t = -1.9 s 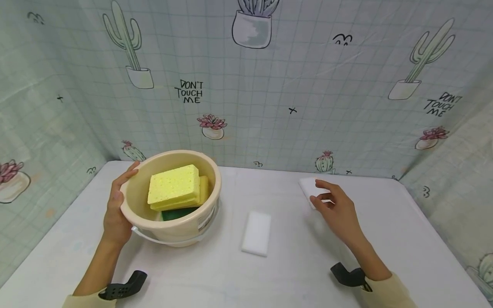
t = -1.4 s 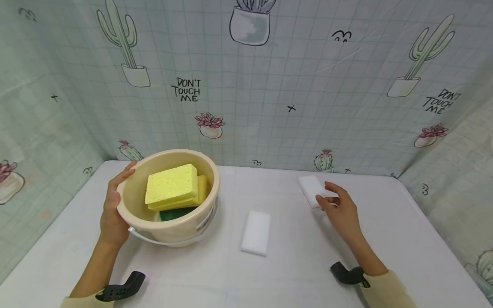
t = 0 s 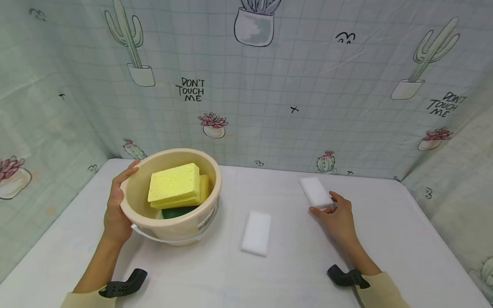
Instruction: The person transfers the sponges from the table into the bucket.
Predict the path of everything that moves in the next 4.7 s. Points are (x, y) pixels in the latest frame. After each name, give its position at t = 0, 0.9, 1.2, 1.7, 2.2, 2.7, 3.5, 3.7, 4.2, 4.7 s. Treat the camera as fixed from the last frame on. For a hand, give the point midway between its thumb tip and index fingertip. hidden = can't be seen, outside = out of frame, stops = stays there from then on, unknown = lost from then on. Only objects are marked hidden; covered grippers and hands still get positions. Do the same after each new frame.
white rectangular sponge: (317, 192) (316, 191) (315, 191) (314, 190) (312, 186) (307, 179) (277, 164) (267, 159) (250, 161) (221, 161)
right hand: (320, 201) (321, 200) (320, 200) (320, 198) (317, 194) (315, 188) (288, 173) (280, 169) (263, 168) (235, 168)

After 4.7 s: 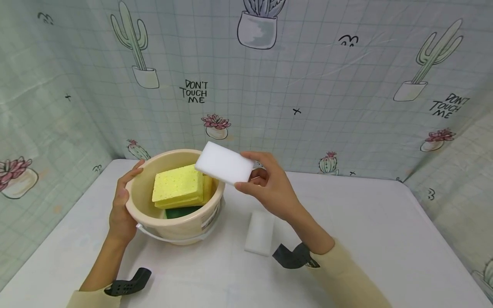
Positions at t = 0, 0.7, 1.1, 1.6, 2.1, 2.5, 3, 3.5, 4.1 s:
white rectangular sponge: (224, 164) (193, 171) (182, 179) (180, 186) (175, 200) (175, 206) hidden hidden hidden
right hand: (238, 171) (207, 175) (195, 181) (192, 186) (189, 197) (189, 199) (193, 197) (223, 193) (263, 204)

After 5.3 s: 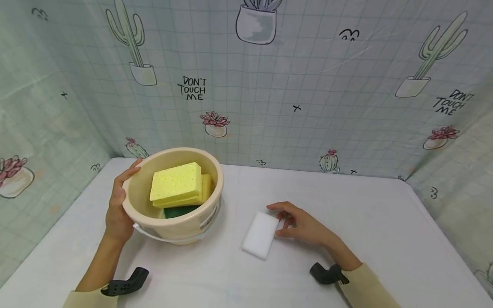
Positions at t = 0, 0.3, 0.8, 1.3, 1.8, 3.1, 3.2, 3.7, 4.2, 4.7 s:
white rectangular sponge: (260, 235) (260, 239) (258, 244) (259, 246) (260, 246) (262, 248) (262, 248) (264, 242) (268, 235) (266, 228)
right hand: (272, 222) (273, 225) (272, 231) (272, 235) (274, 237) (276, 234) (276, 234) (277, 228) (281, 218) (280, 213)

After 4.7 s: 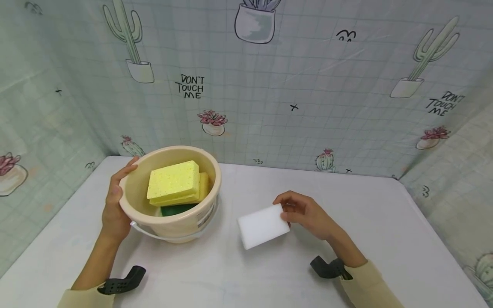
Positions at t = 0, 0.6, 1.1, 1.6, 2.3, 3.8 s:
white rectangular sponge: (263, 226) (247, 203) (225, 189) (196, 183) (173, 188) (183, 205)
right hand: (278, 211) (265, 193) (246, 181) (220, 175) (194, 178) (206, 183)

